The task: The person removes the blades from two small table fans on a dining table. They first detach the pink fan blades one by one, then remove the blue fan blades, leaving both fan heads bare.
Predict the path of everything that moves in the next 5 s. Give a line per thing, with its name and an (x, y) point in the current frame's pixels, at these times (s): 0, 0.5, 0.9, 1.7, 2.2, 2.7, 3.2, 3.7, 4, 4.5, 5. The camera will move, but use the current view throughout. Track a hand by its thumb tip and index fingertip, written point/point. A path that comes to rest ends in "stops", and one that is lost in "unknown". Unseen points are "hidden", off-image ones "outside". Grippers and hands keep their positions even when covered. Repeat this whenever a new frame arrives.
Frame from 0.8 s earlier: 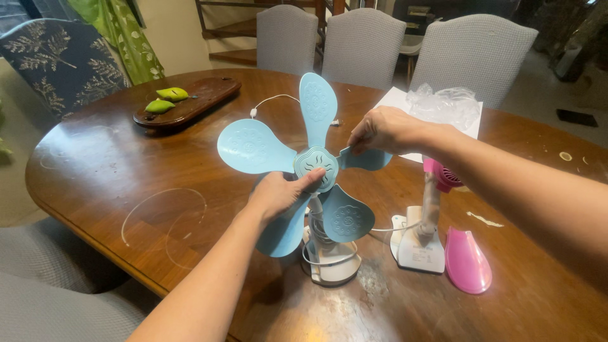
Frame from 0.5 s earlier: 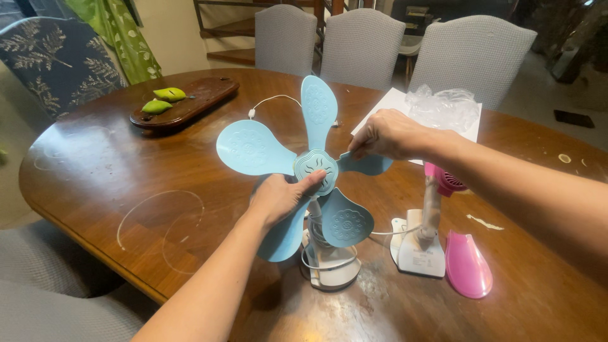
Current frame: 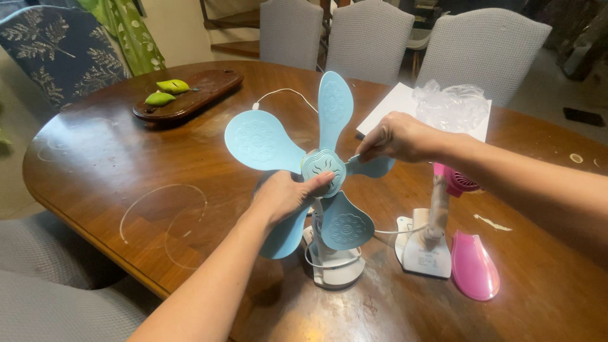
blue fan blade: (372, 166) (371, 171) (373, 167) (376, 167) (375, 165) (372, 170) (375, 162) (372, 145) (372, 140) (372, 137) (376, 145)
left hand: (332, 178)/(312, 191) (332, 176)/(311, 191) (334, 175)/(314, 191) (335, 175)/(313, 192) (335, 176)/(312, 193) (335, 175)/(310, 188) (330, 179)/(315, 193) (324, 180)/(322, 194) (326, 186)/(327, 207) (322, 185)/(322, 208) (325, 184)/(319, 205)
right hand: (369, 161)/(359, 155) (370, 165)/(359, 160) (370, 160)/(359, 153) (373, 162)/(363, 156) (369, 161)/(360, 156) (363, 163)/(354, 156) (382, 155)/(385, 166) (365, 160)/(359, 163) (369, 153)/(367, 151) (362, 151)/(361, 146) (361, 164)/(359, 157)

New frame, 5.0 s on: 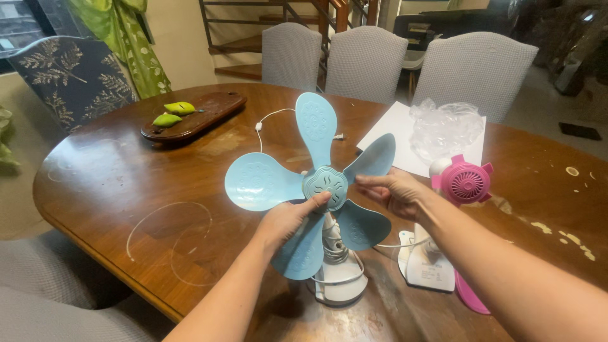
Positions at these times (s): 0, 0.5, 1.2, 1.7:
blue table fan: (325, 191) (285, 176) (255, 176) (260, 182)
blue fan blade: (373, 159) (336, 147) (301, 154) (308, 158)
left hand: (325, 195)/(320, 217) (284, 181)/(276, 195) (245, 182)/(215, 189) (386, 264)/(398, 246)
right hand: (359, 177)/(358, 170) (321, 167)/(320, 160) (345, 191)/(342, 186) (412, 246)/(375, 239)

